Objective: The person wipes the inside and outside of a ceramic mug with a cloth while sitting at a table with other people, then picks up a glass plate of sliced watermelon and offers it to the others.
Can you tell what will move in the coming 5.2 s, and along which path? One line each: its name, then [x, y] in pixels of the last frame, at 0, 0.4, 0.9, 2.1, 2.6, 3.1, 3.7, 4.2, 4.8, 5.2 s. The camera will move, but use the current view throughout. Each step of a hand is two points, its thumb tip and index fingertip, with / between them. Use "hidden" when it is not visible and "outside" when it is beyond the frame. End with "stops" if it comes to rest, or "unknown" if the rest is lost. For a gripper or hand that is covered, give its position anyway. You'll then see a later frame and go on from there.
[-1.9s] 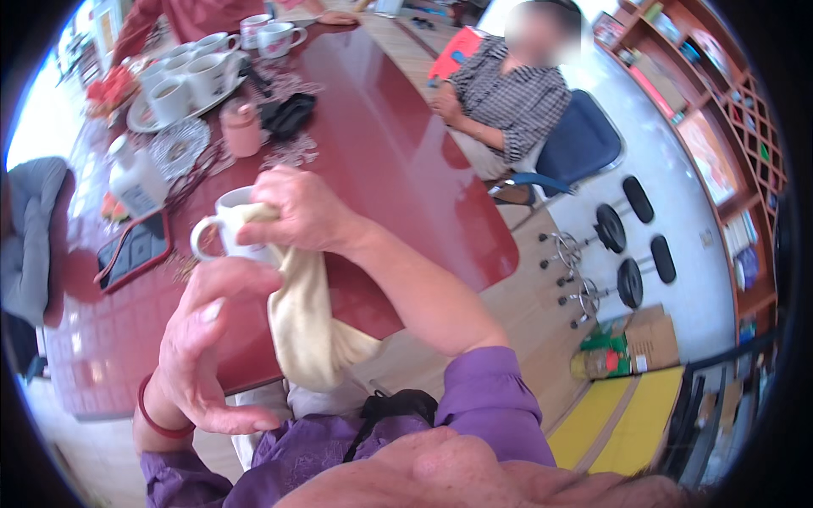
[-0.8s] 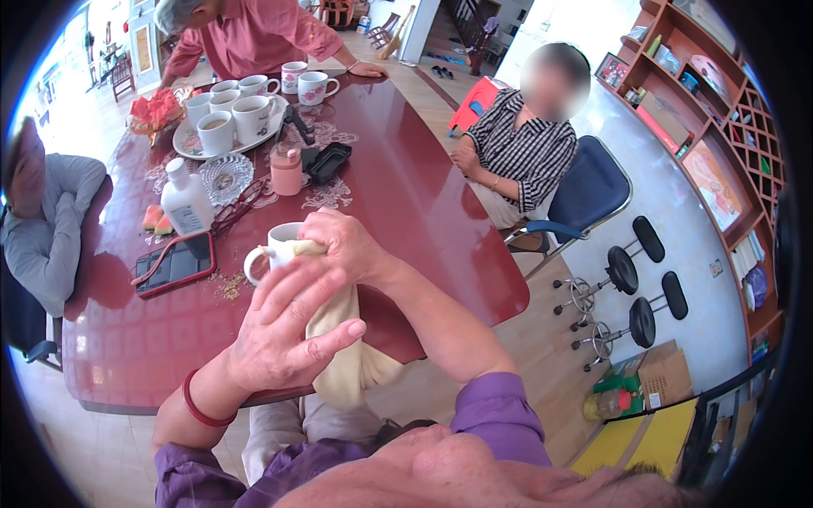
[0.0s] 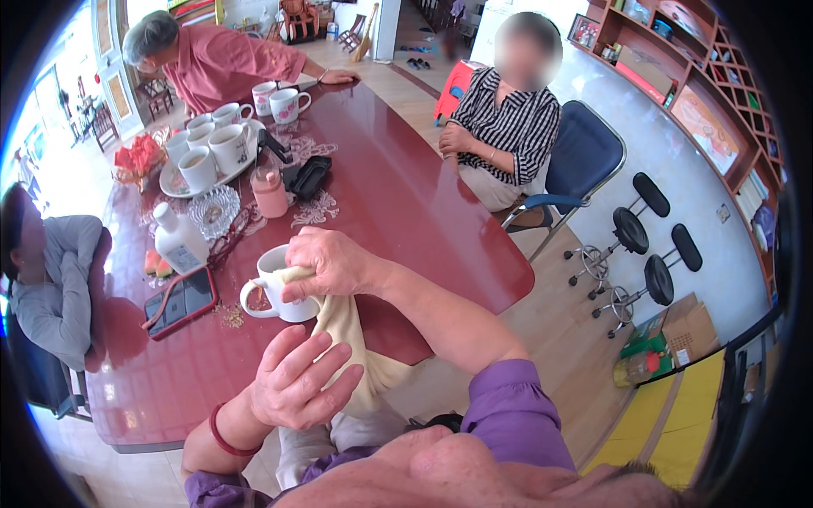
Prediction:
white ceramic mug with pink flowers: [283, 284] [286, 287] [286, 290] [312, 249] [312, 245] [311, 246] [312, 243] [273, 259] [275, 273] [275, 275]
pale yellow cloth: [348, 337] [355, 343] [338, 318] [375, 323] [378, 331] [378, 335] [373, 342] [342, 354] [350, 352] [354, 363]
left hand: [340, 378]/[356, 369] [343, 371]/[357, 363] [348, 379]/[355, 362] [347, 346]/[343, 337] [348, 346]/[346, 335] [352, 348]/[348, 338] [336, 336]/[336, 329] [250, 252]/[262, 237] [258, 258]/[262, 250] [260, 261]/[251, 246]
right hand: [286, 305]/[305, 275] [289, 303]/[308, 275] [295, 300]/[303, 270] [309, 264]/[331, 246] [310, 264]/[329, 246] [310, 265]/[329, 246] [325, 265]/[331, 247] [294, 276]/[285, 251] [306, 264]/[289, 245] [300, 272]/[289, 251]

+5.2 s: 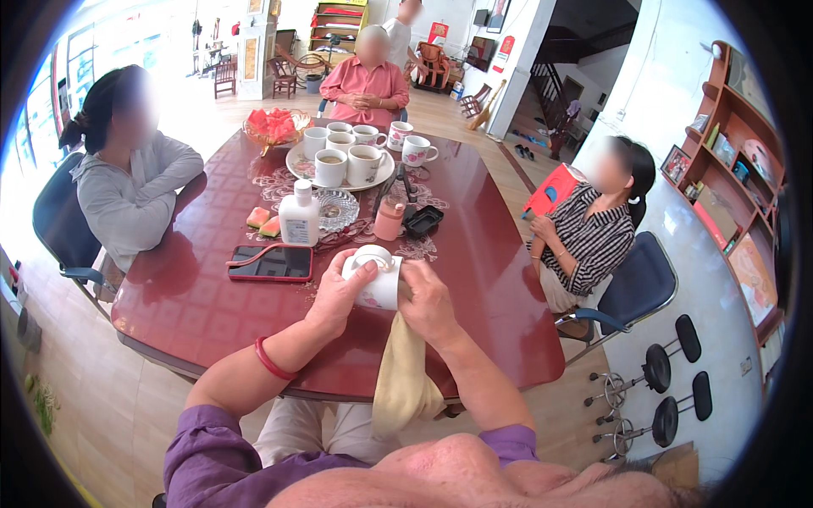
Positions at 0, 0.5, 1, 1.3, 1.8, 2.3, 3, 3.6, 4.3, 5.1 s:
pale yellow cloth: [404, 376] [393, 384] [379, 381] [384, 380] [382, 379] [385, 375] [385, 381] [385, 377] stops
left hand: [373, 264]/[364, 250] [366, 258]/[371, 252] [367, 254]/[375, 259] [365, 249]/[380, 252] [364, 249]/[375, 263] [362, 249]/[372, 269] [358, 249]/[371, 262] [358, 246]/[373, 266] [361, 262]/[372, 243] [357, 257]/[378, 263]
right hand: [396, 288]/[396, 268] [358, 332]/[358, 295] [358, 325]/[354, 293] [360, 318]/[356, 284] [358, 332]/[357, 294] [367, 328]/[365, 282] [362, 321]/[364, 283] [360, 317]/[357, 289] [367, 309]/[365, 278] [368, 306]/[365, 281]

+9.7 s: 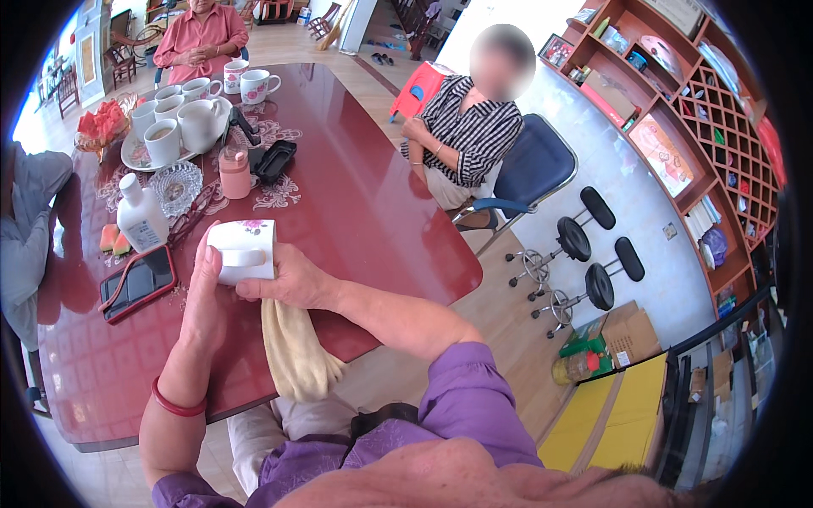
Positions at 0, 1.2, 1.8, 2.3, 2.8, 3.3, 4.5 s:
white ceramic mug with pink flowers: [241, 250] [311, 210] [307, 208] [303, 206] stops
pale yellow cloth: [296, 351] [337, 313] [335, 317] stops
left hand: [207, 245]/[226, 226] [297, 317]/[284, 307] [187, 413]/[155, 233] [308, 451]/[319, 410] [258, 478]/[253, 444] [216, 328]/[204, 263] [273, 364]/[287, 294]
right hand: [240, 287]/[230, 258] [303, 236]/[313, 221] [307, 238]/[314, 228] [306, 237]/[304, 224] stops

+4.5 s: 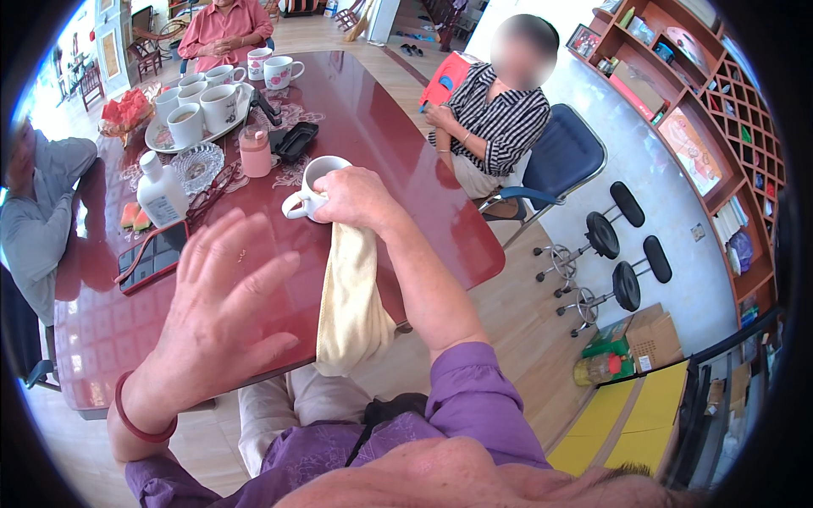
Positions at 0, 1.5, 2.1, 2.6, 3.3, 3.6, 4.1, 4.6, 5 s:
left hand: [276, 337]/[291, 262] [216, 217]/[234, 160] [216, 244]/[240, 227] [255, 266]/[269, 253] [222, 248]/[216, 207] [267, 276]/[267, 269] [287, 290]/[285, 290] [292, 298]/[290, 297] [296, 303]/[294, 300]

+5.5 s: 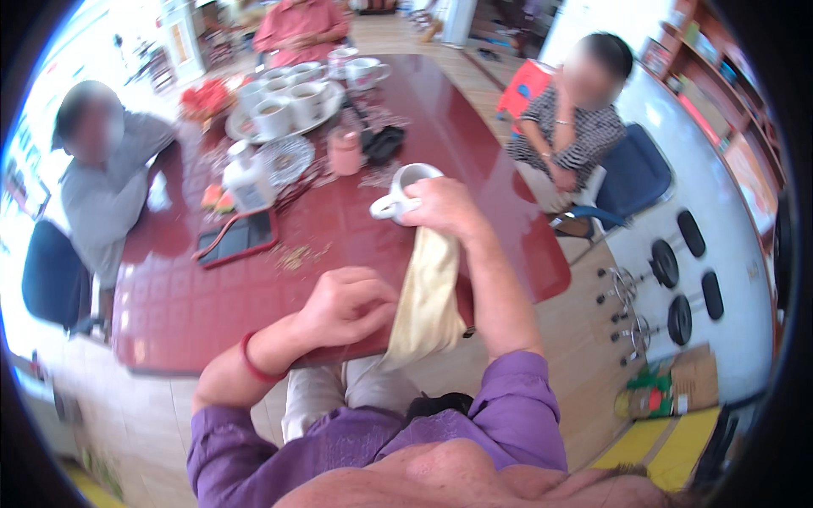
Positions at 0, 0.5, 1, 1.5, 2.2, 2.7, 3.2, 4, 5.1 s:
white ceramic mug with pink flowers: [412, 192] [404, 197] [305, 392] [321, 406] [315, 412] [306, 412] [301, 404] [301, 426] [368, 330]
pale yellow cloth: [427, 297] [429, 298] [337, 442] [348, 442] [337, 451] [329, 450] [337, 440] [350, 425] [391, 429]
left hand: [393, 307]/[390, 304] [383, 362]/[384, 350] [298, 400]/[284, 357] [304, 392]/[320, 386] [299, 395]/[314, 393] [274, 412]/[269, 388] [281, 489]/[259, 475] [283, 414]/[289, 404] [408, 452]/[423, 408]
right hand: [406, 216]/[412, 205] [398, 215]/[400, 199] [309, 432]/[296, 394] [331, 440]/[321, 414] [312, 438]/[305, 419] [316, 440]/[310, 421] [310, 441]/[300, 421] [302, 455]/[295, 433] [368, 359]/[362, 321]

